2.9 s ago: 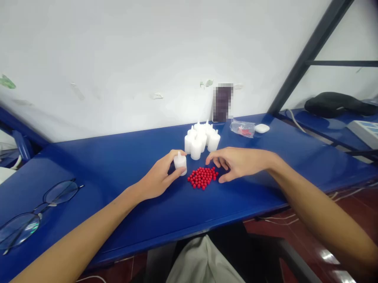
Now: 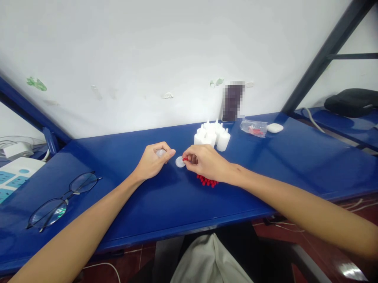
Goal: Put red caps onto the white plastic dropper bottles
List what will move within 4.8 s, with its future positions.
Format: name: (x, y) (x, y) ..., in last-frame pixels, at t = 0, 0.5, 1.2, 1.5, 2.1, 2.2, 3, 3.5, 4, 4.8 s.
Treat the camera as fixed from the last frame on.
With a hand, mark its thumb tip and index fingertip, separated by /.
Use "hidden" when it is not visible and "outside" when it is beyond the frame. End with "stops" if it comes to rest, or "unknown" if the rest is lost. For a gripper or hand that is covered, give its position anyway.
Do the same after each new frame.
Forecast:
white plastic dropper top: (161, 153) (165, 158) hidden hidden (172, 161) (174, 154) (177, 162) stops
white plastic dropper top: hidden hidden hidden hidden hidden hidden hidden hidden (170, 167) (173, 156)
small red cap: hidden hidden (179, 167) (180, 165) (180, 161) (183, 153) (176, 156) stops
small red cap: hidden hidden hidden hidden hidden hidden hidden (180, 164) (181, 166) (178, 151)
left hand: (176, 151)/(169, 158) (176, 154)/(168, 163) (177, 165)/(179, 173) (182, 167)/(183, 172) (179, 160)/(181, 152) (165, 147)/(171, 144) (162, 145)/(166, 160) (177, 160)/(177, 174) (180, 165)/(181, 170) (180, 165)/(178, 171)
right hand: (187, 163)/(184, 163) (185, 160)/(183, 159) (181, 171)/(179, 170) (182, 171)/(179, 171) (181, 163)/(180, 163) (184, 156)/(183, 156) (185, 157)/(181, 157) (183, 167)/(179, 165) (183, 169)/(178, 168) (177, 167)/(174, 167)

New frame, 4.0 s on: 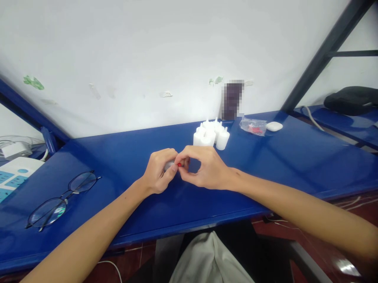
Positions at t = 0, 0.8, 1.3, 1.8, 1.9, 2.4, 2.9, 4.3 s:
white plastic dropper top: (169, 166) (172, 155) (174, 149) (176, 155) stops
white plastic dropper top: hidden hidden (155, 151) hidden hidden hidden hidden (168, 168)
small red cap: (180, 165) (177, 150) (176, 142) (175, 149) stops
left hand: (179, 164)/(180, 169) (178, 164)/(177, 170) (153, 142)/(159, 148) (172, 156)/(169, 169) (175, 160)/(171, 172) (179, 164)/(174, 174) (179, 163)/(173, 173) (182, 165)/(181, 163)
right hand: (182, 168)/(177, 167) (176, 166)/(173, 166) (178, 147)/(178, 146) (196, 170)/(198, 174) (201, 169)/(202, 172) (206, 168)/(199, 170) (204, 168)/(199, 172) (179, 170)/(175, 171)

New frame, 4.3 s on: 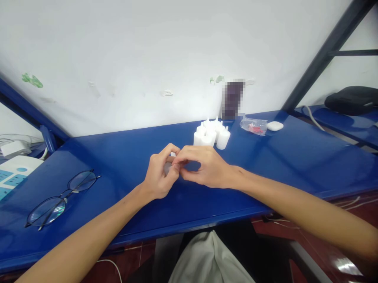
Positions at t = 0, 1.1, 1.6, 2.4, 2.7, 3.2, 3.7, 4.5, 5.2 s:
white plastic dropper top: (177, 164) (177, 164) (177, 164) (177, 164) (175, 160) (166, 153) hidden hidden hidden
white plastic dropper top: (176, 160) (176, 160) (176, 160) (176, 160) (174, 155) (165, 148) hidden hidden hidden
white plastic dropper top: (176, 154) (176, 154) (176, 154) (176, 154) (173, 151) (163, 143) hidden hidden hidden
white plastic dropper top: (168, 167) hidden hidden (175, 135) (173, 147) (162, 138) stops
white plastic dropper top: hidden hidden hidden hidden hidden (205, 140) (183, 157) (174, 153) (174, 161)
small red cap: hidden (174, 157) (176, 144) (178, 126) (171, 139) (159, 131) stops
left hand: (183, 164)/(181, 163) (173, 154)/(176, 154) (176, 160)/(175, 158) (161, 147)/(158, 136) (177, 155)/(173, 141) (161, 139)/(154, 130) (180, 159)/(183, 147) (176, 159)/(182, 153) (184, 163)/(182, 166)
right hand: (180, 170)/(175, 170) (178, 159)/(174, 156) (178, 165)/(173, 163) (180, 128)/(179, 127) (177, 139)/(172, 134) (204, 135)/(209, 137) (191, 150)/(193, 151) (201, 191)/(193, 173) (202, 180)/(195, 178)

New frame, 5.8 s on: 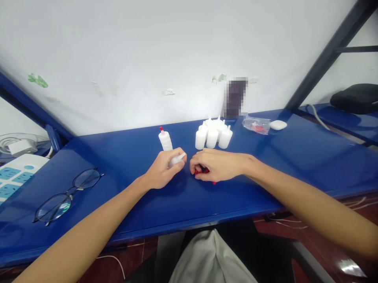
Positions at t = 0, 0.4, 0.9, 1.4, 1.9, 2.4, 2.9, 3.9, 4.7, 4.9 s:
white plastic dropper top: (177, 160) (176, 161) (175, 158) (174, 162) (173, 165) (185, 145) (179, 163) stops
white plastic dropper top: hidden hidden hidden hidden hidden (168, 157) (183, 159) hidden hidden (171, 164)
small red cap: hidden hidden (190, 148) (186, 158) (190, 149) (194, 141) hidden hidden hidden hidden
small red cap: hidden hidden hidden hidden hidden hidden (184, 151) (183, 156) (188, 147) (189, 144)
left hand: (185, 162)/(183, 165) (186, 163)/(184, 165) (184, 157)/(185, 162) (185, 157)/(180, 170) (186, 162)/(181, 172) (168, 146)/(174, 154) (181, 153)/(183, 168) (179, 153)/(181, 165) (185, 158)/(177, 171) (185, 160)/(181, 173)
right hand: (199, 177)/(197, 178) (198, 174)/(198, 175) (191, 152)/(190, 152) (185, 165)/(183, 163) (184, 168)/(181, 168) (193, 148)/(192, 144) (188, 154)/(185, 153) (184, 161)/(179, 157) (184, 164)/(180, 162) (183, 167)/(179, 166)

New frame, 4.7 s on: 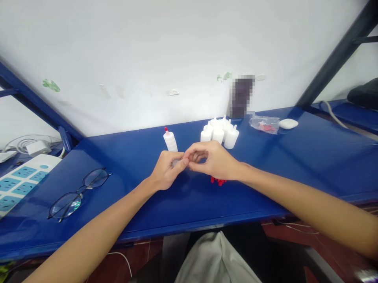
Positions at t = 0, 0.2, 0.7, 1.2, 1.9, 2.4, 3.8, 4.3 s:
white plastic dropper top: hidden (176, 165) (188, 144) (187, 154) stops
white plastic dropper top: hidden hidden (170, 158) (179, 165) (178, 166) (181, 167) (174, 163) hidden
small red cap: (192, 147) (193, 145) (196, 139) (187, 149) stops
left hand: (190, 159)/(182, 172) (190, 161)/(186, 173) (172, 147)/(178, 155) (181, 151)/(182, 168) (179, 160)/(183, 164) (184, 159)/(187, 163) (188, 158)/(183, 169) (185, 161)/(185, 169)
right hand: (189, 164)/(185, 163) (188, 168)/(184, 167) (194, 147)/(193, 143) (192, 149)/(190, 146) (188, 165)/(183, 163) (188, 163)/(183, 160) (188, 163)/(183, 163) (184, 166)/(180, 166)

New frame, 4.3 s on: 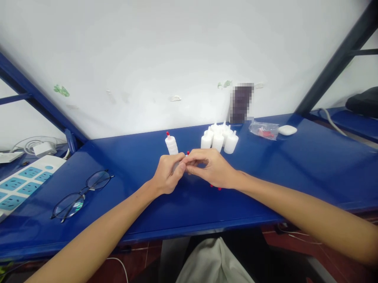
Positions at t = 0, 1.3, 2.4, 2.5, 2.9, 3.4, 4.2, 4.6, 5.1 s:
small red cap: hidden hidden (198, 140) (195, 139) (185, 145) stops
left hand: (186, 164)/(186, 173) (188, 158)/(186, 162) (174, 151)/(178, 152) (173, 153)/(178, 161) (191, 166)/(197, 167) (186, 172)/(189, 180) (181, 159)/(185, 153) stops
right hand: (185, 169)/(182, 170) (186, 167)/(180, 163) (196, 146)/(196, 146) (195, 143)/(195, 143) (198, 153)/(199, 158) (208, 171)/(214, 172) (189, 160)/(188, 156) (188, 159)/(189, 156) (187, 160)/(190, 159)

